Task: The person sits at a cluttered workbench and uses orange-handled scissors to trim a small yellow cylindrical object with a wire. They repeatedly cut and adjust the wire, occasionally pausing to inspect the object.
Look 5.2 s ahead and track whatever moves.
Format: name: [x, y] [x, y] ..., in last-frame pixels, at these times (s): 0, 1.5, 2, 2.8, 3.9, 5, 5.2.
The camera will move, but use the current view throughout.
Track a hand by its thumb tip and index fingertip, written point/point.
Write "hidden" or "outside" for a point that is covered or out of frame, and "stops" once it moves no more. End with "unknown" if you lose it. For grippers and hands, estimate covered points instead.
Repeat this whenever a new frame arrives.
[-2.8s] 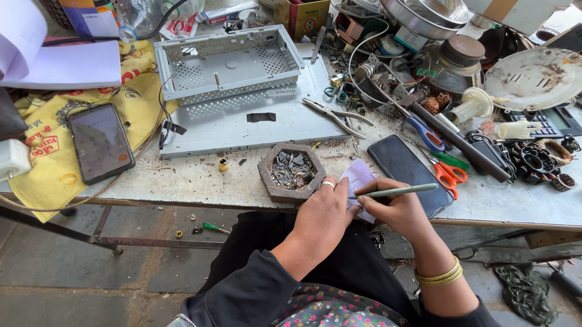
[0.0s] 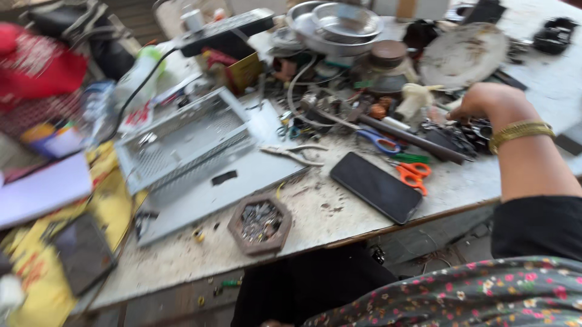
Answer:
large black smartphone: [376, 187] [376, 187] [376, 187] [376, 187] [357, 192] [42, 229] [52, 260]
left hand: outside/[289, 317] [118, 269]/[54, 274] [110, 280]/[71, 289] [109, 269]/[45, 260] [371, 245]/[365, 219] [42, 237]/[38, 242] [39, 246]/[27, 252]

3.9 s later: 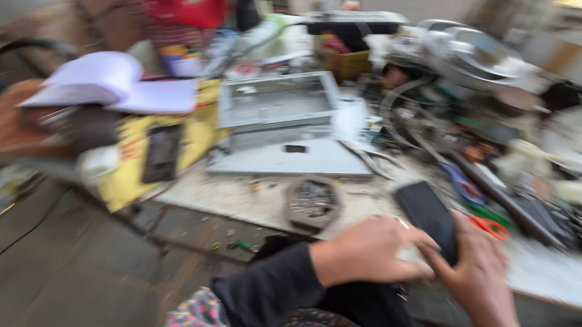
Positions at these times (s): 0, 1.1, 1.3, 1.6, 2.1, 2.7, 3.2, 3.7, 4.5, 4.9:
orange-handled scissors: [486, 226] [486, 226] [486, 226] [486, 226] [486, 226] [486, 226] [470, 222] [480, 243] outside outside
small yellow cylindrical component: [254, 185] [254, 185] [254, 185] [254, 185] [254, 185] [271, 197] [308, 270] [309, 290] outside outside
large black smartphone: [427, 221] [159, 124] [153, 151] [159, 148] [156, 152] stops
left hand: [425, 274]/[428, 248] [157, 129]/[152, 133] [150, 136]/[141, 137] [179, 148]/[139, 146] [219, 150]/[201, 129] [271, 201]/[274, 193] [304, 275]/[316, 258] [296, 289]/[315, 271] outside outside
right hand: [423, 249]/[459, 211] [423, 264]/[452, 226] [455, 263]/[481, 234] [480, 260]/[505, 237] [475, 232]/[484, 219] [380, 235]/[381, 223] [484, 220]/[489, 216] [475, 252]/[497, 234] outside outside

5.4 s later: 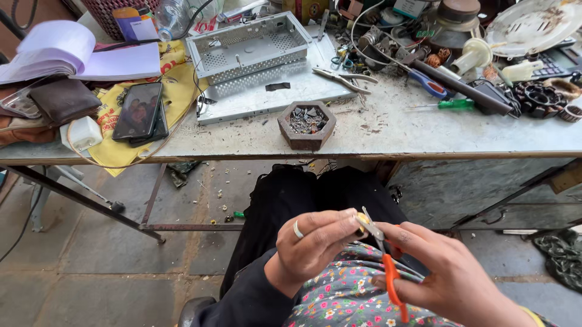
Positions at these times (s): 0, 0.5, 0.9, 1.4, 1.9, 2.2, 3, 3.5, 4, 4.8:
orange-handled scissors: [387, 258] [413, 259] [421, 266] [420, 277] [419, 272] [412, 261] [410, 262] [414, 261] [415, 264] [408, 262]
small yellow cylindrical component: [362, 222] [367, 223] [387, 240] [384, 246] [383, 245] [382, 231] [373, 221] [379, 228] [378, 229] [377, 235]
left hand: [360, 231]/[355, 218] [368, 226]/[371, 208] [384, 232]/[392, 230] [382, 237]/[384, 238] [379, 236]/[390, 231] [376, 231]/[387, 215] [370, 219]/[379, 207] [373, 223]/[385, 215] [374, 225]/[384, 219] [376, 230]/[386, 226]
right hand: [383, 279]/[375, 225] [400, 282]/[397, 229] [418, 291]/[412, 227] [418, 308]/[408, 247] [411, 301]/[404, 252] [401, 288]/[399, 228] [401, 284]/[403, 240] [401, 287]/[405, 233] [409, 288]/[410, 244] [394, 285]/[404, 239]

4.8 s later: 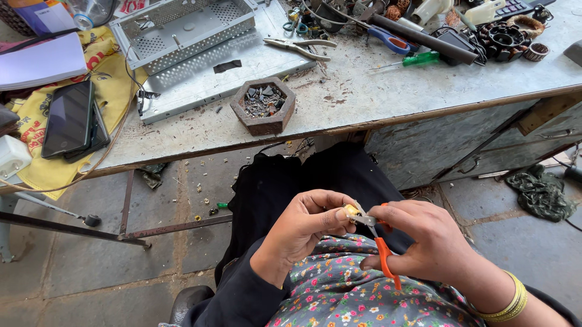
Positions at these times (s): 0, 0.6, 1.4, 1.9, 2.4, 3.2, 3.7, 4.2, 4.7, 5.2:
orange-handled scissors: [379, 239] [385, 234] [391, 229] [388, 230] [385, 237] [385, 245] [387, 240] [395, 233] [396, 227] [380, 257]
small yellow cylindrical component: [351, 213] [352, 208] [349, 203] [347, 197] [364, 216] [363, 229] [354, 222] [347, 218] [348, 211] [339, 212]
left hand: [343, 212]/[353, 205] [340, 203]/[354, 200] [340, 205]/[352, 191] [339, 204]/[347, 191] [358, 231]/[353, 210] [358, 241]/[358, 222] [356, 235]/[352, 215] [352, 227]/[345, 212] [350, 219]/[344, 209] [343, 219]/[343, 201]
right hand: [367, 264]/[373, 216] [370, 258]/[377, 204] [372, 254]/[383, 203] [368, 252]/[380, 193] [362, 260]/[376, 201] [363, 264]/[374, 206] [370, 266]/[378, 210] [377, 250]/[385, 199] [383, 240]/[389, 202] [393, 298]/[366, 275]

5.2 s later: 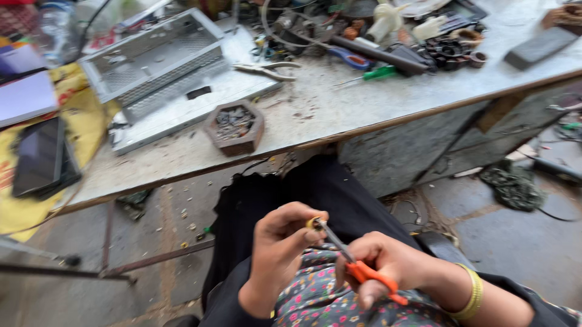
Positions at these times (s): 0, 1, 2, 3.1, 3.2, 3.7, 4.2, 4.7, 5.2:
orange-handled scissors: [356, 265] [367, 232] [356, 250] [356, 233] [356, 233] [361, 240] [360, 251] [357, 260] [360, 270]
small yellow cylindrical component: [315, 224] [314, 215] [321, 216] [317, 216] [317, 218] [329, 225] [327, 225] [328, 224] [330, 228]
left hand: [318, 231]/[318, 214] [323, 221]/[314, 211] [322, 225]/[315, 210] [322, 224]/[310, 209] [326, 227]/[313, 212] [336, 234]/[325, 220] [330, 234]/[324, 217] [321, 229]/[328, 213] [309, 219]/[328, 211]
right hand: [370, 304]/[346, 285] [351, 253]/[359, 208] [341, 281]/[341, 242] [338, 258]/[353, 211] [338, 256]/[352, 209] [344, 251]/[355, 218] [347, 280]/[354, 255] [368, 295]/[351, 281] [390, 313]/[345, 286]

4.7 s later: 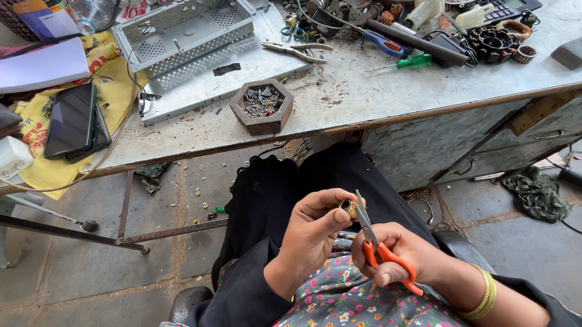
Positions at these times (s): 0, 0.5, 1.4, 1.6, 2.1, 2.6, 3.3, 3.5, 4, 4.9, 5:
orange-handled scissors: [375, 247] [379, 256] [383, 215] [399, 239] [412, 280] [413, 258] [407, 248] [409, 242] [403, 239] [406, 269] [410, 275]
small yellow cylindrical component: [348, 209] [350, 214] [345, 186] [314, 186] hidden hidden hidden hidden hidden hidden hidden
left hand: [341, 213]/[349, 198] [329, 202]/[348, 196] [336, 195]/[338, 178] [312, 191]/[324, 181] [334, 234]/[335, 227] [339, 176]/[338, 174] [297, 201]/[299, 190] [292, 219]/[295, 212] [295, 238]/[301, 202] [297, 213]/[294, 210] [298, 225]/[294, 217]
right hand: [386, 281]/[367, 267] [410, 300]/[361, 272] [372, 239]/[379, 191] [380, 268]/[380, 217] [403, 313]/[380, 271] [401, 284]/[393, 244] [393, 265]/[391, 225] [388, 258]/[390, 222] [382, 257]/[383, 220] [397, 293]/[382, 265] [405, 295]/[393, 270]

